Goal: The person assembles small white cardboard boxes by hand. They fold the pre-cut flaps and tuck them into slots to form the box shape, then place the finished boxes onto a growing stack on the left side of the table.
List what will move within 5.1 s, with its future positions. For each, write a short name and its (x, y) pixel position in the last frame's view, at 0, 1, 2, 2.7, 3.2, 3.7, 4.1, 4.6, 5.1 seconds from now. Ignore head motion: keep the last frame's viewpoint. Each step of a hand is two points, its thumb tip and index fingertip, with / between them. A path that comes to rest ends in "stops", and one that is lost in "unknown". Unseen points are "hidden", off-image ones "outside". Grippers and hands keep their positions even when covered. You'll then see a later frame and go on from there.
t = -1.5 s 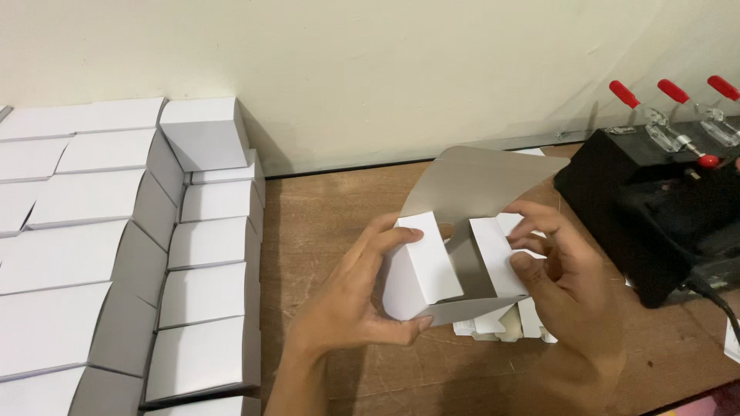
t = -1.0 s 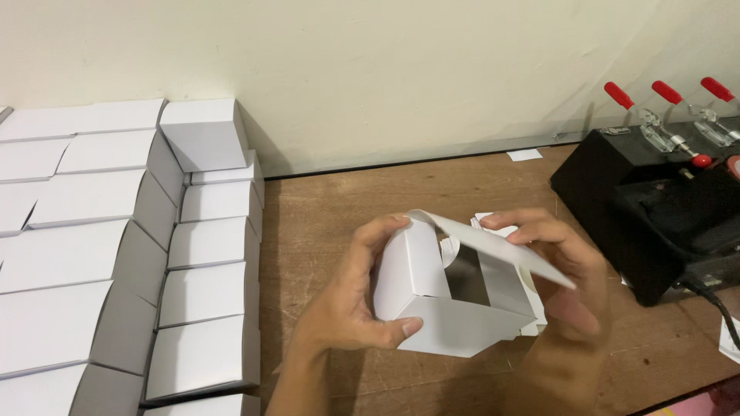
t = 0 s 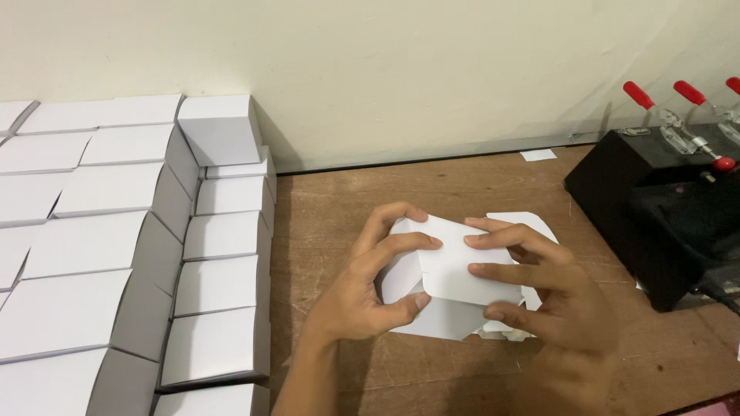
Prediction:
white cardboard box: (449, 273) (445, 259) (447, 253) (454, 259) stops
left hand: (425, 293)/(437, 246) (439, 292)/(421, 222) (447, 299)/(444, 241) (433, 292)/(442, 277) (432, 290)/(438, 280) (435, 296)/(439, 284) stops
right hand: (490, 312)/(472, 274) (483, 265)/(466, 242) (457, 282)/(454, 252) (456, 292)/(444, 266) (454, 295)/(441, 270) (456, 299)/(442, 273) (457, 302)/(440, 276) (457, 305)/(438, 276) (451, 301)/(439, 277)

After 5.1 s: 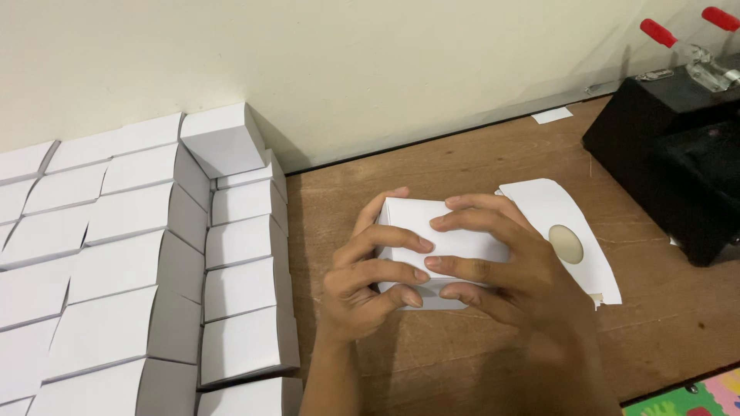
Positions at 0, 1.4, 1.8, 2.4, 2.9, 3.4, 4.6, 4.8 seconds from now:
white cardboard box: (441, 251) (436, 250) (433, 250) (430, 244) (434, 248) (423, 251) (229, 183) (219, 174)
left hand: (420, 293)/(425, 279) (410, 296)/(417, 272) (402, 295)/(412, 272) (401, 278)/(412, 264) (402, 282)/(413, 274) (391, 306)/(400, 281) (321, 254)/(301, 242) (292, 220)/(266, 216)
right hand: (446, 289)/(430, 267) (442, 293)/(427, 267) (441, 298)/(427, 268) (450, 282)/(448, 253) (477, 274)/(477, 273) (489, 270)/(456, 256) (241, 196)/(229, 175) (230, 187)/(216, 165)

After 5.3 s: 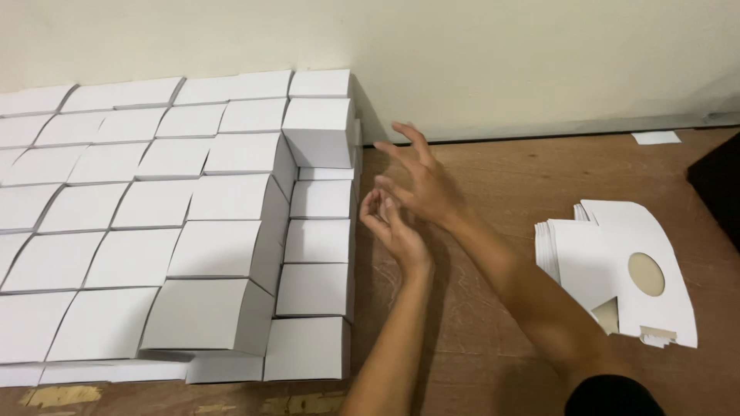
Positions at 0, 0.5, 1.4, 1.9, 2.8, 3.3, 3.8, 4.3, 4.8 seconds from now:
white cardboard box blank with round window: (621, 269) (624, 267) (640, 180) (546, 155) (554, 157) (617, 170) (632, 176) (646, 176) (728, 182)
left hand: (390, 199)/(373, 193) (487, 224)/(477, 217) (518, 208)/(493, 178) (453, 229)/(441, 150) (474, 195)/(453, 177) (503, 207)/(502, 192) (509, 222)/(507, 200) (487, 222)/(403, 169) (517, 222)/(438, 167)
right hand: (376, 180)/(374, 149) (539, 285)/(557, 249) (669, 228)/(727, 196) (591, 200)/(616, 161) (602, 176)/(574, 187) (531, 210)/(626, 131) (529, 215)/(625, 132) (556, 241)/(611, 165) (575, 246)/(587, 256)

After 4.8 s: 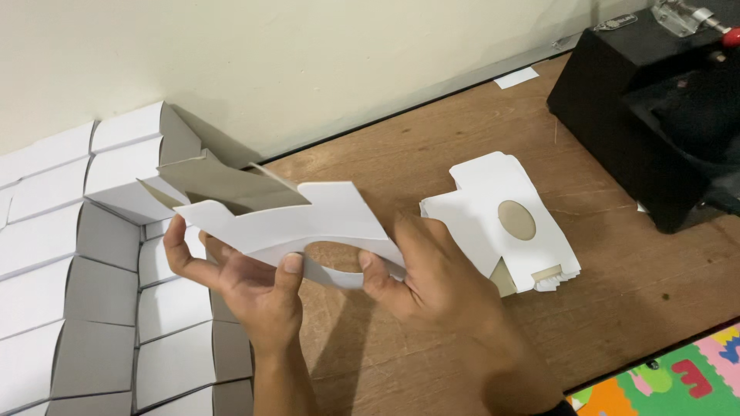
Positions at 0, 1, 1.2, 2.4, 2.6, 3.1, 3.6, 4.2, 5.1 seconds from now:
white cardboard box blank with round window: (295, 220) (333, 242) (344, 261) (325, 281) (330, 264) (319, 251) (319, 247) (310, 282) (317, 253)
left hand: (296, 253)/(180, 221) (334, 326)/(302, 254) (356, 325)/(304, 229) (311, 359)/(287, 270) (299, 336)/(275, 254) (281, 314)/(277, 233) (281, 286)/(227, 219) (296, 329)/(223, 276) (304, 274)/(205, 235)
right hand: (365, 261)/(393, 262) (391, 305)/(374, 212) (421, 346)/(374, 226) (378, 267)/(359, 233) (382, 261)/(377, 202) (366, 248)/(385, 201) (404, 240)/(404, 177) (381, 263)/(394, 277) (370, 239)/(364, 193)

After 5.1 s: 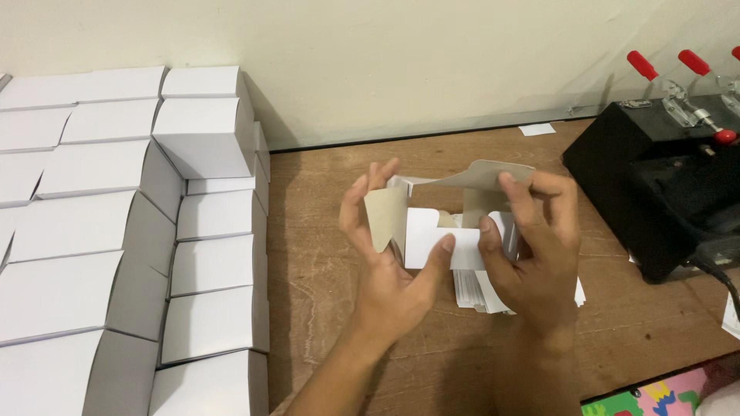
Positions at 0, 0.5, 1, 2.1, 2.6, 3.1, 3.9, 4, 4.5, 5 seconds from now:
white cardboard box blank with round window: (453, 220) (441, 191) (437, 188) (432, 190) (419, 200) (416, 200) (417, 191) (419, 190) (436, 200) (444, 226)
left hand: (445, 234)/(369, 181) (411, 216)/(314, 182) (389, 205)/(321, 178) (410, 221)/(374, 164) (421, 226)/(389, 171) (414, 233)/(394, 175) (410, 228)/(396, 183) (414, 228)/(399, 184) (396, 271)/(411, 196) (423, 230)/(396, 207)
right hand: (488, 219)/(502, 177) (454, 220)/(540, 140) (447, 225)/(512, 135) (453, 225)/(485, 147) (467, 225)/(459, 182) (468, 232)/(449, 202) (433, 217)/(490, 145) (435, 215)/(492, 145) (487, 193)/(489, 177) (497, 232)/(452, 204)

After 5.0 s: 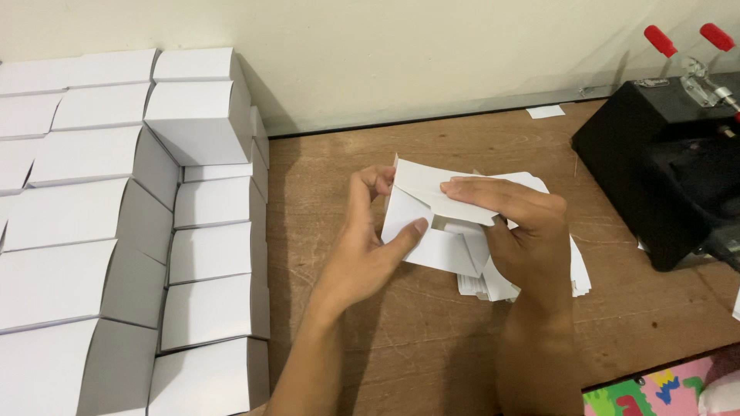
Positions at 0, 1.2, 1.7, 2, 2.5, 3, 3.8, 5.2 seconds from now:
white cardboard box blank with round window: (442, 215) (414, 170) (400, 165) (396, 168) (395, 156) (402, 138) (402, 160) (434, 201)
left hand: (420, 219)/(392, 195) (399, 203)/(359, 142) (417, 227)/(397, 161) (421, 231)/(403, 168) (405, 227)/(391, 166) (410, 232)/(411, 196) (435, 242)/(419, 188) (385, 272)/(391, 235)
right hand: (498, 221)/(450, 192) (463, 209)/(461, 208) (445, 219)/(477, 170) (438, 222)/(455, 191) (440, 217)/(513, 144) (448, 200)/(476, 139) (452, 202)/(445, 180) (514, 253)/(506, 133)

